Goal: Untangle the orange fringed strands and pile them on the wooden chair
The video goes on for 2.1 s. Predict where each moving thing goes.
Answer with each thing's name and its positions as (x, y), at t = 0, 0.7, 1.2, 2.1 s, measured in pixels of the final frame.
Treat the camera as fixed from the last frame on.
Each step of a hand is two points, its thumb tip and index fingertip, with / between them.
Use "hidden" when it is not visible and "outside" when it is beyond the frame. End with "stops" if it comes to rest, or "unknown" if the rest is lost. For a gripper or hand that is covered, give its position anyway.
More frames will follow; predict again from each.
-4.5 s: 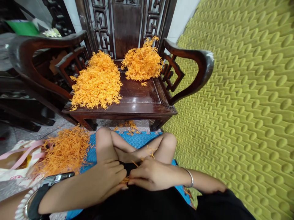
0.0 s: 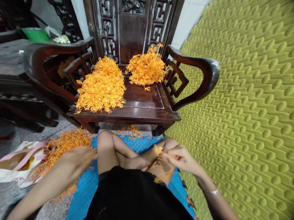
orange fringed strand: (161, 159) (155, 135) (145, 142) (160, 131)
left hand: (98, 159)/(101, 161) (114, 83)/(109, 78) (146, 144)/(139, 146) (139, 123)/(140, 109)
right hand: (160, 156)/(173, 167) (156, 131)/(152, 131) (145, 144)/(143, 149) (165, 120)/(162, 119)

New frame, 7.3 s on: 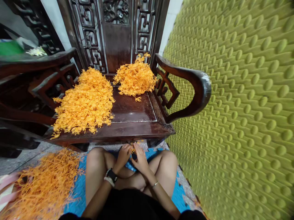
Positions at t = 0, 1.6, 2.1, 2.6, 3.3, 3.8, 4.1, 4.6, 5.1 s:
orange fringed strand: (132, 150) (185, 186) (144, 149) (144, 151) (135, 151) (132, 153) (130, 164) (131, 173) (132, 184)
small orange fringe tuft: hidden hidden (114, 153) (99, 150) hidden hidden hidden hidden hidden
right hand: (133, 157)/(133, 145) (197, 192)/(206, 203) (153, 149)/(151, 152) (154, 151)/(151, 154) (148, 148)/(145, 152) (141, 150)/(140, 158) (134, 157)/(139, 168) (131, 162)/(139, 173) (134, 176)/(146, 186)

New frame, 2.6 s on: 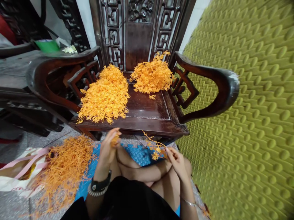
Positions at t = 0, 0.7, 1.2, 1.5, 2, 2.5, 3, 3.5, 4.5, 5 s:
orange fringed strand: (156, 148) (148, 146) (146, 146) (144, 155) (145, 162) (143, 174) (138, 152) (146, 160) (141, 210) (128, 219)
left hand: (115, 133)/(116, 130) (105, 89)/(103, 78) (148, 147)/(137, 123) (144, 146)/(148, 139) (143, 158)/(144, 156) unknown
right hand: (166, 149)/(163, 152) (161, 145)/(157, 149) (155, 144)/(153, 152) (148, 149)/(152, 161) (145, 153)/(152, 166) (146, 167)/(157, 179) (147, 152)/(143, 158) (159, 151)/(154, 157) outside outside

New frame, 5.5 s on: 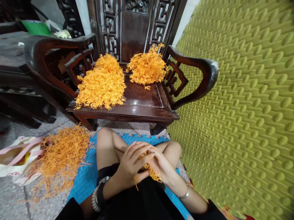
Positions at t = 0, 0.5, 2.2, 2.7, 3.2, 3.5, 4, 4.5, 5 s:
orange fringed strand: (149, 169) (135, 156) (154, 160) (160, 163) (158, 146) (158, 140) (147, 124) (140, 135) (147, 135)
left hand: (151, 168)/(155, 156) (131, 145)/(128, 130) unknown
right hand: (147, 147)/(139, 142) (140, 156)/(141, 159) (162, 169)/(168, 179) (166, 175)/(174, 185) unknown

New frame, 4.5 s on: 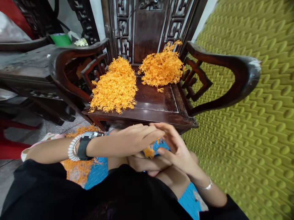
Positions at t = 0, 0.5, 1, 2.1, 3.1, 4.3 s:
orange fringed strand: (150, 150) (158, 150) (174, 163) (163, 142) (197, 159) (166, 127)
small orange fringe tuft: hidden hidden hidden (150, 138) (82, 91) (113, 63)
left hand: (150, 142)/(161, 135) (145, 160)/(135, 162) (122, 154)/(117, 165) (159, 145)/(144, 150) (86, 91)/(85, 101) (122, 68)/(118, 62)
right hand: (156, 147)/(157, 127) (151, 159)/(157, 170) (183, 165)/(192, 178) (165, 150)/(169, 161) (194, 162)/(194, 167) (179, 112)/(175, 112)

